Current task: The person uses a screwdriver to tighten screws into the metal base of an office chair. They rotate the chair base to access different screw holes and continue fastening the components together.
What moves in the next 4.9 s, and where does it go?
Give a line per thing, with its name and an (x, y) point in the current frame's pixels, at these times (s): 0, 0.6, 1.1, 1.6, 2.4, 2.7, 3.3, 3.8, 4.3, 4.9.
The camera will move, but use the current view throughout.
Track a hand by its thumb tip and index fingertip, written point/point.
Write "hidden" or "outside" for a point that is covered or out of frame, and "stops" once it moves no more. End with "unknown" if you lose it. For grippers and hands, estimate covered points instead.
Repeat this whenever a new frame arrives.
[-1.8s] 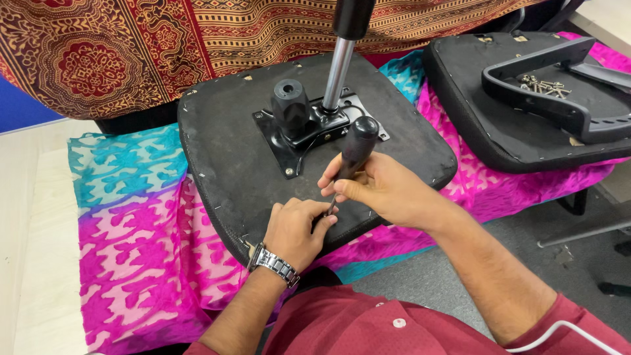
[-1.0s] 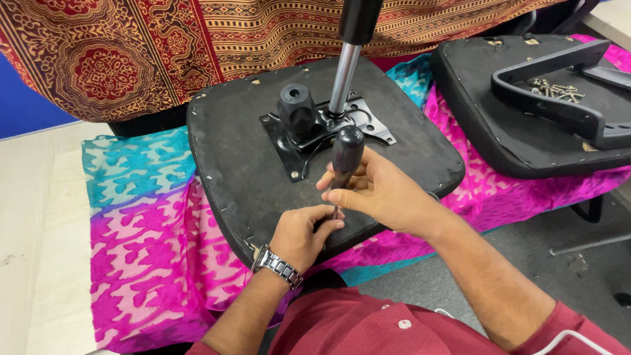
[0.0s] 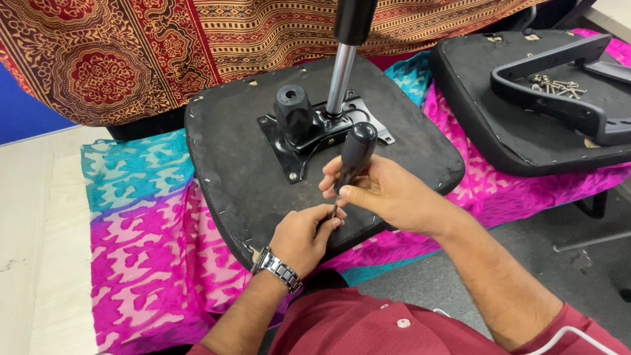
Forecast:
black-handled screwdriver: (353, 162) (345, 165) (355, 168) (352, 169) (347, 169) (345, 172) (341, 170) (355, 165) (361, 169) (346, 167)

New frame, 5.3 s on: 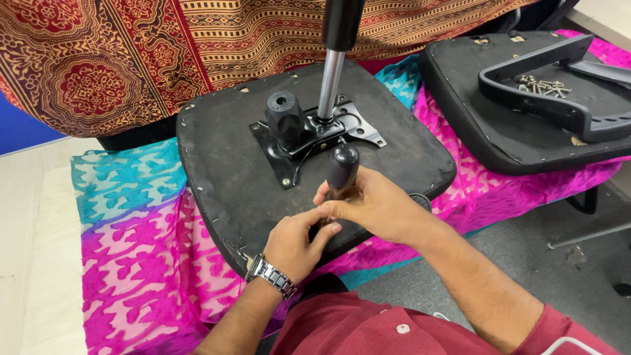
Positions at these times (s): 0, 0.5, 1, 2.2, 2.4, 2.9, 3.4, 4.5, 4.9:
black-handled screwdriver: (341, 177) (343, 173) (348, 168) (339, 168) (340, 174) (335, 173) (340, 176) (356, 181) (349, 187)
right hand: (324, 206)/(323, 195) (328, 204)/(319, 192) (329, 204)/(321, 189) (326, 203)/(318, 190) (324, 205)/(321, 192) (327, 209)/(322, 187) (329, 208)/(320, 199) (338, 217)/(335, 198) (335, 224)/(328, 202)

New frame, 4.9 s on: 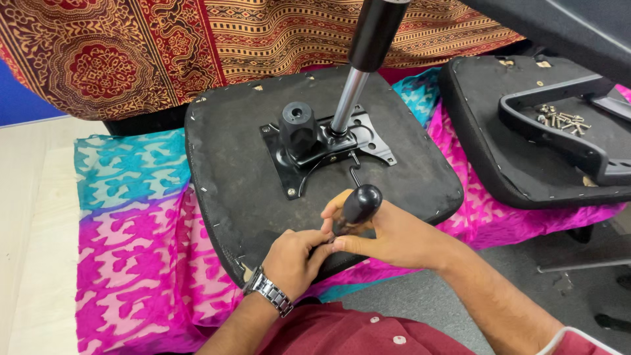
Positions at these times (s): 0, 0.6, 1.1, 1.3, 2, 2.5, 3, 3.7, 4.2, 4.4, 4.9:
black-handled screwdriver: (357, 210) (359, 198) (332, 202) (326, 191) (341, 197) (346, 195) (345, 194) (346, 198) (351, 193) (357, 200) (361, 199)
right hand: (339, 247)/(333, 223) (338, 238)/(328, 215) (327, 238)/(321, 214) (329, 238)/(317, 215) (335, 241)/(323, 224) (332, 236)/(328, 217) (332, 236)/(323, 220) (329, 237)/(326, 227) (334, 235)/(328, 220) (334, 239)/(328, 227) (335, 243)/(329, 224)

